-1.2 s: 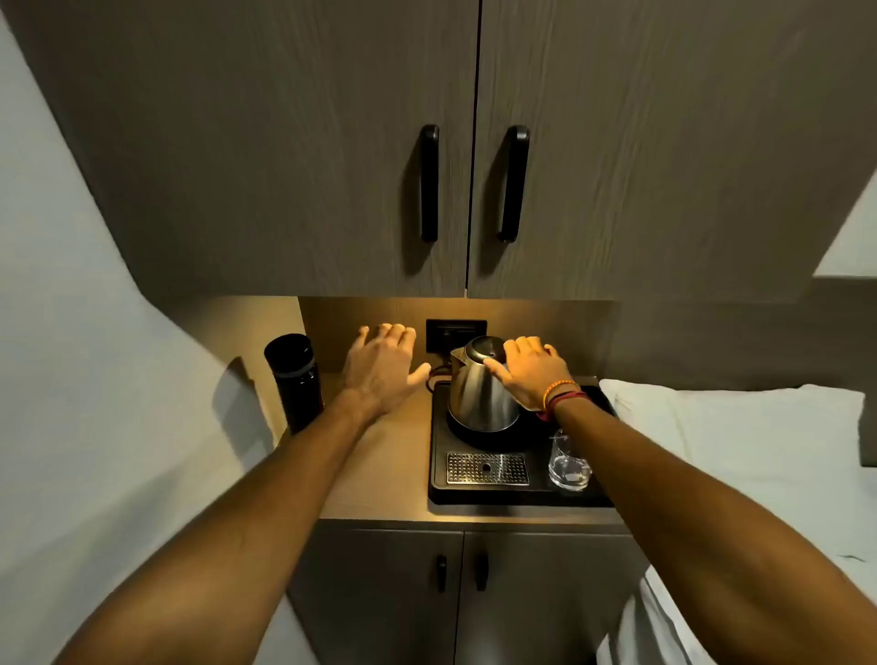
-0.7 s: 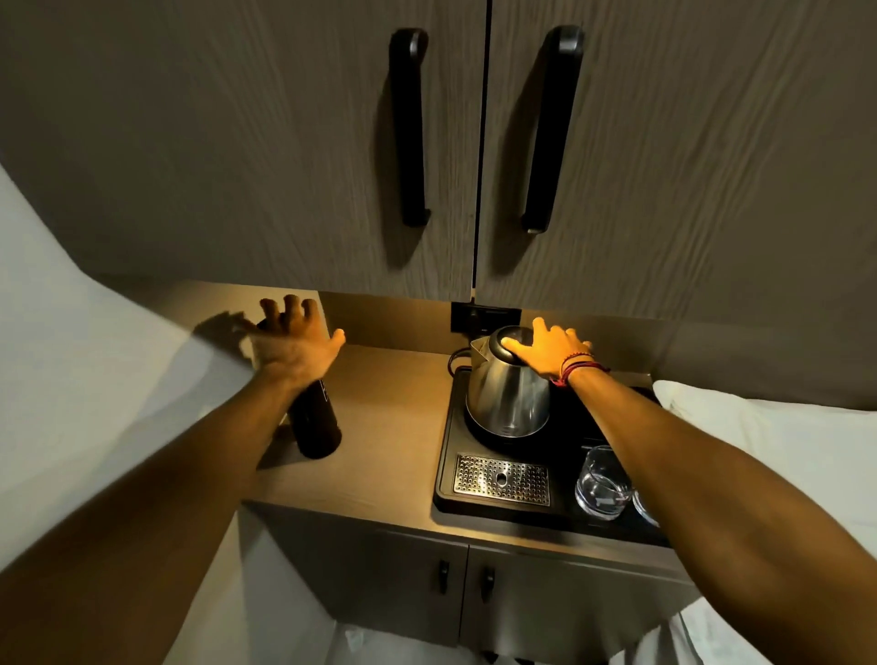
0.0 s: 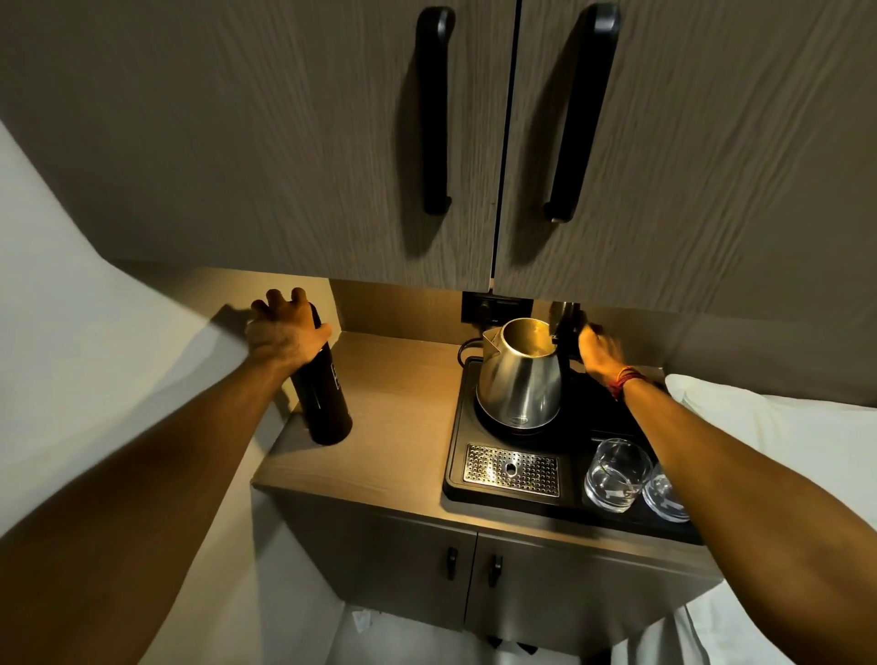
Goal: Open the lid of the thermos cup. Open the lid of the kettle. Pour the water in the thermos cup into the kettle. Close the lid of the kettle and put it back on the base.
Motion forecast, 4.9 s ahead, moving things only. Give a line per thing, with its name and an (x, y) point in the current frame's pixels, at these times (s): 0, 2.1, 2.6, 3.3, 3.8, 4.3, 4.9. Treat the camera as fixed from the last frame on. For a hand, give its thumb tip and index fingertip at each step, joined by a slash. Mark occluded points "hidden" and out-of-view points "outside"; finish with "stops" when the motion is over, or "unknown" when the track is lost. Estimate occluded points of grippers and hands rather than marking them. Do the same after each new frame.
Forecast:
black thermos cup: (319, 392) (301, 379) (304, 387) (325, 375) (321, 368) (320, 373) (290, 370)
round black thermos lid: (299, 318) (339, 458) stops
steel electric kettle: (521, 377) (395, 389) stops
left hand: (328, 329)/(293, 300) (334, 365)/(300, 339) (353, 372)/(320, 338) (353, 385)/(339, 343) (347, 380)/(335, 337) (364, 370)/(343, 325) (323, 355)/(281, 334)
right hand: (582, 331)/(575, 343) (431, 338)/(431, 349) unknown

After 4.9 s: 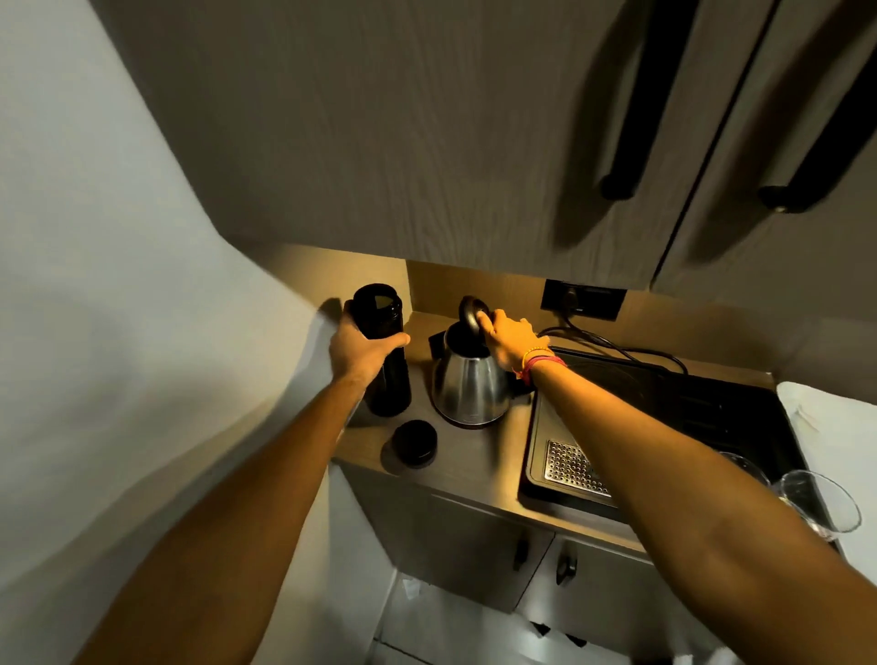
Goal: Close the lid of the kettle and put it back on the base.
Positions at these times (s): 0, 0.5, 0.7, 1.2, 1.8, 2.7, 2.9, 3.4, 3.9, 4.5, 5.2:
round black thermos lid: (414, 443) (414, 443) (414, 443) (424, 443) (401, 279) (379, 303) stops
steel electric kettle: (470, 377) (465, 380) (467, 382) (467, 382) (467, 382) (467, 382) (471, 380) (487, 376) (582, 360) (623, 374) (637, 381)
left hand: (408, 339)/(365, 314) (413, 359)/(371, 335) (414, 406)/(378, 407) (441, 460)/(431, 422) (423, 296)/(410, 250) (427, 334)/(400, 258) (491, 359)/(486, 287) (487, 385)/(475, 325) (591, 371)/(575, 308) (630, 381)/(627, 316) (634, 385)/(618, 309)
right hand: (480, 326)/(490, 329) (456, 326)/(477, 311) (446, 335)/(458, 311) (446, 338)/(458, 314) (443, 341)/(458, 307) (481, 365)/(502, 324) (505, 363)/(514, 339) (532, 340)/(532, 335) (640, 332)/(637, 323) (682, 349)/(684, 338) (708, 369)/(721, 330)

